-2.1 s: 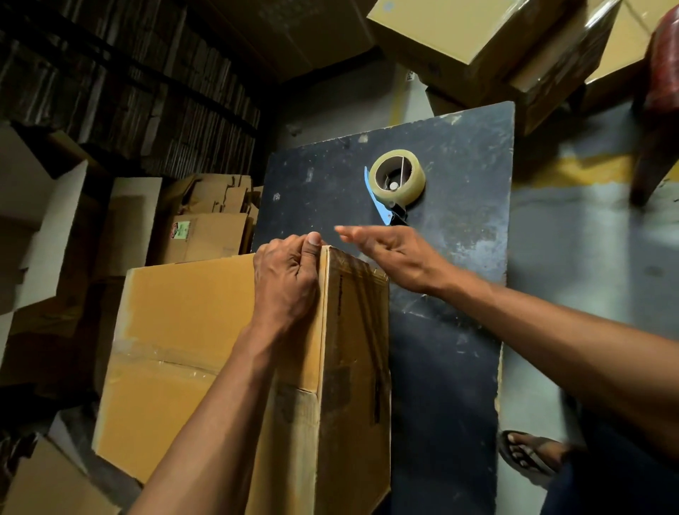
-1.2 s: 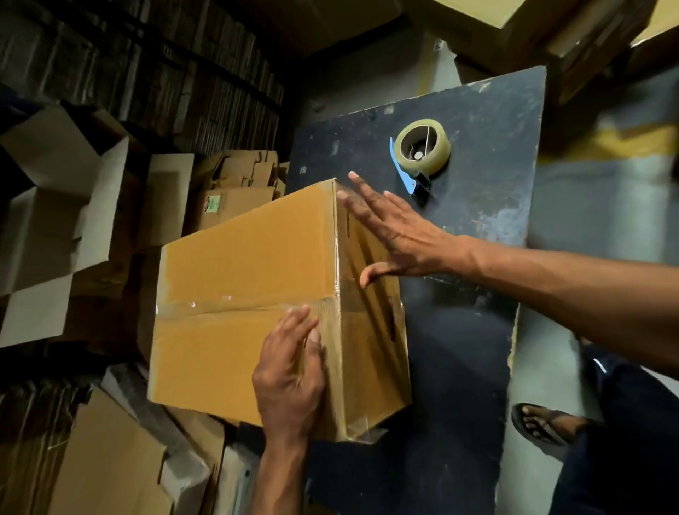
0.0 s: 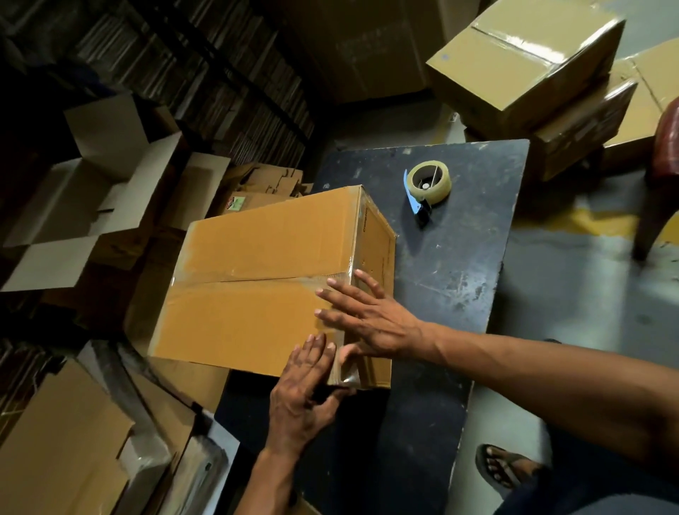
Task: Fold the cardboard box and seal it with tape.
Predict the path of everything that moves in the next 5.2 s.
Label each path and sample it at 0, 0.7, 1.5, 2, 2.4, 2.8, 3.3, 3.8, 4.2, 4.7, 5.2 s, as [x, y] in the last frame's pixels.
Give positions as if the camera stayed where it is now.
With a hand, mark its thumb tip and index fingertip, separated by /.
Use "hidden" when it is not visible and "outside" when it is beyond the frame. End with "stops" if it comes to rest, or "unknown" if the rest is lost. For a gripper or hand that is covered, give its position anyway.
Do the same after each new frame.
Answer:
taped brown cardboard box: [278, 285] [275, 291] [266, 290] [260, 298] [251, 305] [240, 320] [236, 304] [257, 269] [246, 247] [314, 46] outside
left hand: [349, 388]/[331, 343] [351, 389]/[329, 341] [351, 360]/[332, 339] [344, 389]/[317, 351] [331, 382]/[320, 353] [308, 359]/[307, 348] [229, 326]/[203, 346] [216, 318]/[205, 351] [189, 284]/[181, 306] [239, 85]/[238, 112] outside
right hand: [337, 350]/[317, 303] [360, 372]/[323, 316] [356, 376]/[327, 323] [351, 379]/[324, 325] [342, 367]/[325, 327] [343, 364]/[324, 325] [282, 233]/[282, 221] [249, 234]/[257, 216] [252, 199]/[252, 186] outside outside

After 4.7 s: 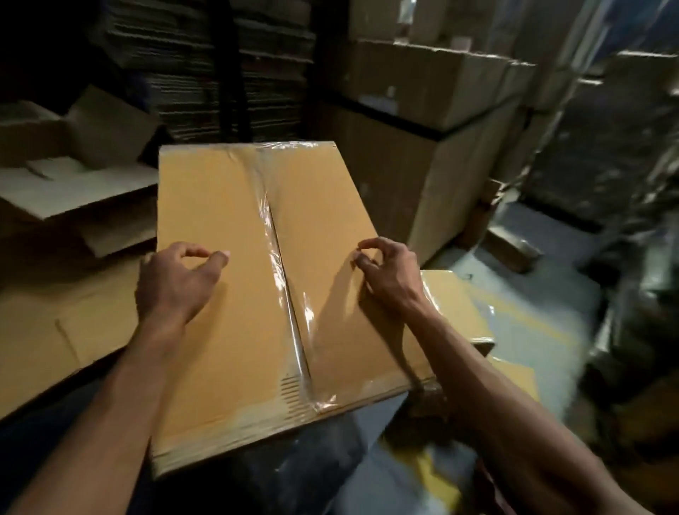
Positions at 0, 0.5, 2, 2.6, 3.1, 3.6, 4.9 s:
taped brown cardboard box: [284, 292] [517, 281] [542, 316] [528, 331] [531, 299] hidden hidden
left hand: [224, 250]/[210, 257] [471, 239]/[457, 244] [513, 310]/[514, 315] [516, 328]/[514, 330] [461, 271]/[462, 272] [282, 228]/[286, 226] [103, 203]/[104, 203]
right hand: [355, 251]/[358, 244] [571, 267]/[571, 265] [569, 334]/[566, 342] [533, 359]/[536, 363] [480, 292]/[478, 290] [332, 238]/[331, 239] [135, 176]/[133, 178]

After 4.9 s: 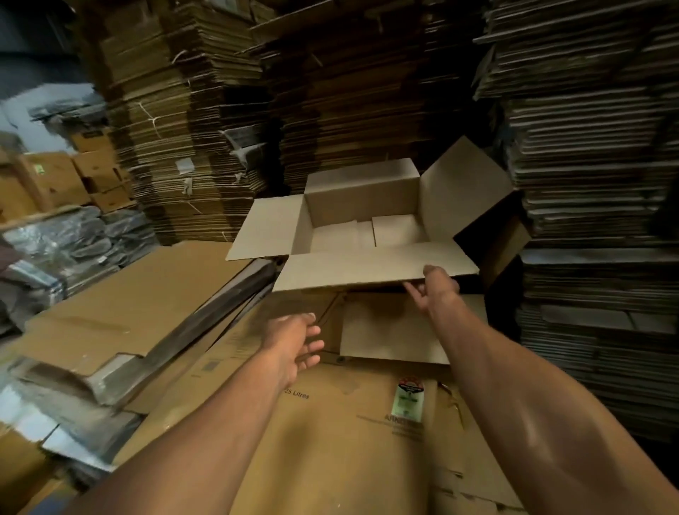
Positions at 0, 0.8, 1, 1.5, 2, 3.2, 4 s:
cardboard box with blue Flipkart logo: [366, 228] outside hidden hidden hidden hidden hidden
left hand: [309, 321]/[315, 319] outside outside unknown
right hand: [419, 272]/[423, 271] outside unknown

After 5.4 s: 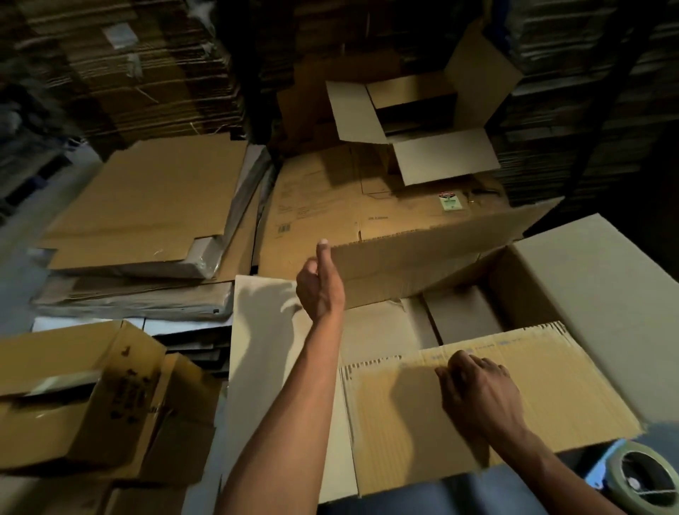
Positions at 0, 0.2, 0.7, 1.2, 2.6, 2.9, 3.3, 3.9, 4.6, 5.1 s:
cardboard box with blue Flipkart logo: [446, 350] [466, 364] [460, 361] [462, 389] [468, 374] [480, 378] [440, 371] [435, 350] [476, 388] [474, 388]
left hand: [320, 242]/[335, 269] [351, 318]/[352, 311] [481, 368]/[425, 333] [471, 374]/[426, 343] [513, 427]/[463, 369] [475, 419]/[462, 359] [287, 388]/[278, 333] [245, 398]/[242, 355] [287, 373]/[265, 343] [374, 409]/[328, 331]
right hand: [439, 370]/[450, 378] [452, 378]/[464, 382] [627, 371]/outside [585, 434]/[568, 388] [538, 405]/[551, 358] [515, 387]/[526, 336] [406, 357]/[408, 354] [403, 323]/[415, 314] [422, 434]/[412, 415] [418, 301]/[417, 235]

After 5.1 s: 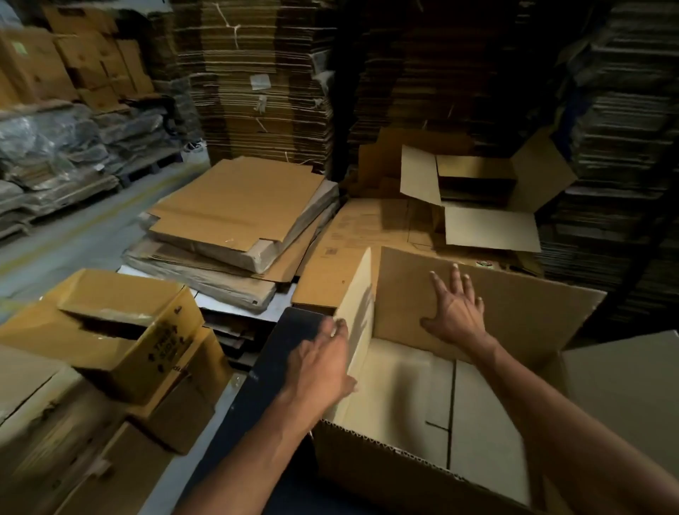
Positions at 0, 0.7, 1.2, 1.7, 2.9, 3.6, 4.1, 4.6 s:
cardboard box with blue Flipkart logo: [446, 398] [489, 430] [457, 420] [452, 421] [467, 414] [410, 433] [406, 430] [481, 464]
left hand: [360, 380]/[344, 312] [464, 373]/[486, 332] [451, 348]/[460, 324] [440, 418]/[438, 379] [495, 354]/[498, 354] [455, 421]/[435, 389] [449, 425]/[436, 415] [537, 463]/[503, 447]
right hand: [421, 323]/[434, 271] [674, 452]/outside [461, 450]/[475, 430] outside [571, 426]/[618, 437] [536, 435]/[539, 437] outside [607, 413]/[613, 382]

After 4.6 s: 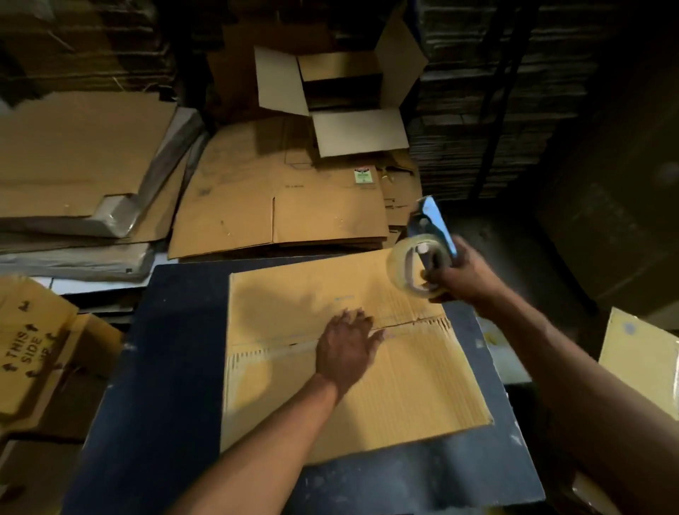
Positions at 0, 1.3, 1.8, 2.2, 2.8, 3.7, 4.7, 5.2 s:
cardboard box with blue Flipkart logo: [348, 350] [333, 351] [333, 351] [333, 351] [333, 351] [289, 362] [332, 354] [354, 355]
blue tape dispenser with tape roll: [423, 255] [242, 332] [228, 341] [230, 350] [239, 348] [211, 353] [335, 334] [340, 337]
left hand: [385, 334]/[367, 330] [199, 296]/[241, 318] [221, 319]/[238, 332] [214, 335]/[219, 343] [196, 357]/[207, 368] [188, 350]/[201, 339] [268, 381]/[247, 332] [342, 385]/[317, 340]
right hand: [426, 276]/[431, 249] [283, 346]/[285, 312] [281, 351]/[269, 310] [287, 354]/[273, 314] [296, 351]/[276, 312] [273, 368]/[243, 316] [374, 331]/[333, 317] [360, 336]/[326, 323]

